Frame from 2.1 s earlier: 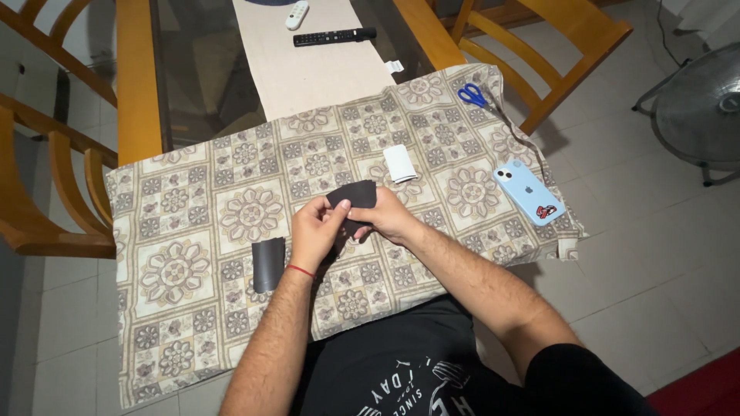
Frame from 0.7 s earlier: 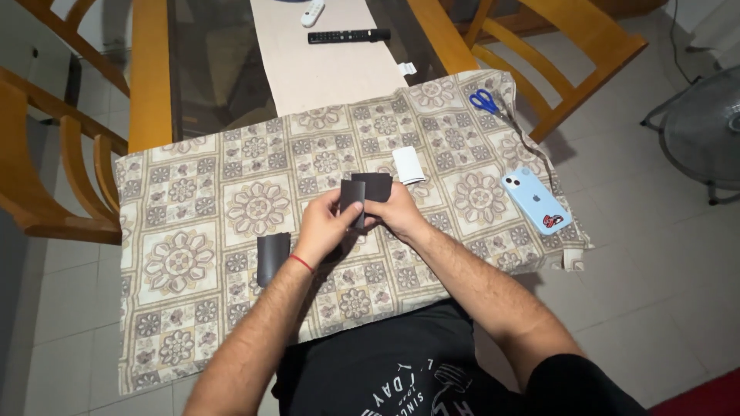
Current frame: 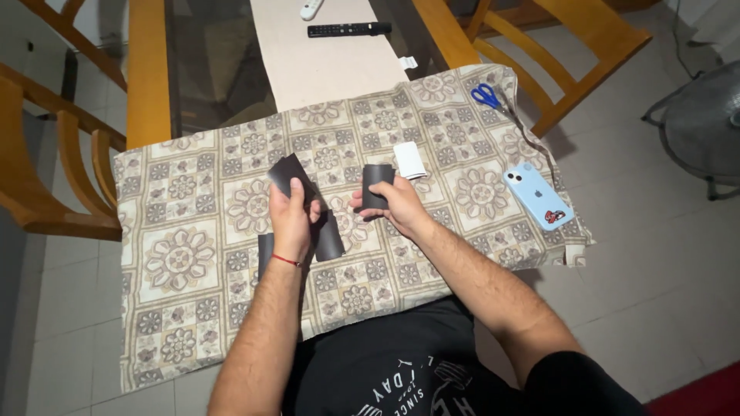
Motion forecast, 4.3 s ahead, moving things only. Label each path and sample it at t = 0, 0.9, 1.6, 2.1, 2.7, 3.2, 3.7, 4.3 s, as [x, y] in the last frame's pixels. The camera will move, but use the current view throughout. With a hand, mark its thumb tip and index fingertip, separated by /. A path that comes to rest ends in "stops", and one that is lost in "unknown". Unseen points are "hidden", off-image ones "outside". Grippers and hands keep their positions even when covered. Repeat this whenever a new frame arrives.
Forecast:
stack of black paper pieces: [293, 183] [341, 199] [328, 193] [305, 187] [337, 197] [341, 199] [305, 185] [311, 187]
left hand: [294, 178]/[296, 179] [347, 199]/[346, 191] [325, 185]/[327, 188] [307, 183]/[310, 181] [340, 197]/[343, 193] [347, 199]/[350, 199] [307, 183]/[310, 179] [315, 183]/[317, 179]
right hand: [368, 187]/[360, 183] [356, 195]/[361, 187] [359, 186]/[357, 193] [376, 184]/[367, 176] [358, 194]/[363, 184] [349, 204]/[357, 196] [371, 186]/[362, 179] [369, 186]/[367, 179]

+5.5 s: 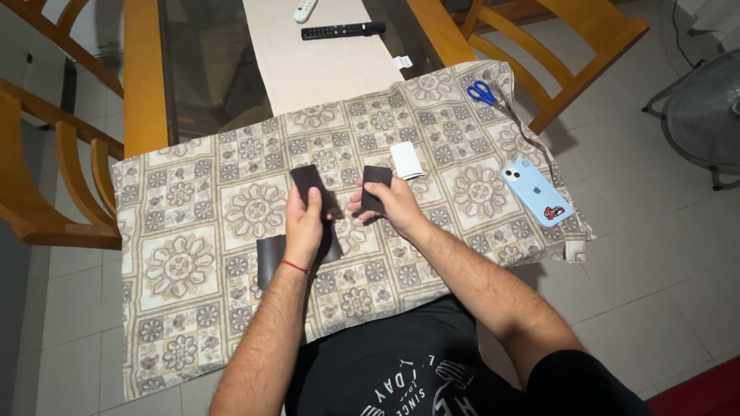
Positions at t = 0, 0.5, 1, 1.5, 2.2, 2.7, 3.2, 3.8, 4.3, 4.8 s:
stack of black paper pieces: [311, 190] [297, 187] [329, 193] [342, 199] [292, 188] [313, 190] [344, 199] [299, 187] [305, 187] [339, 197]
left hand: [311, 187]/[315, 186] [298, 182]/[304, 182] [327, 190]/[330, 179] [345, 199]/[348, 193] [292, 183]/[297, 182] [316, 186]/[318, 184] [348, 200]/[352, 194] [298, 184]/[304, 182] [305, 185]/[310, 184] [340, 197]/[342, 184]
right hand: [364, 183]/[357, 184] [370, 185]/[363, 177] [356, 190]/[360, 185] [349, 204]/[355, 194] [374, 182]/[364, 176] [362, 187]/[362, 182] [353, 196]/[359, 190] [380, 173]/[368, 175] [369, 183]/[363, 179] [354, 192]/[358, 190]

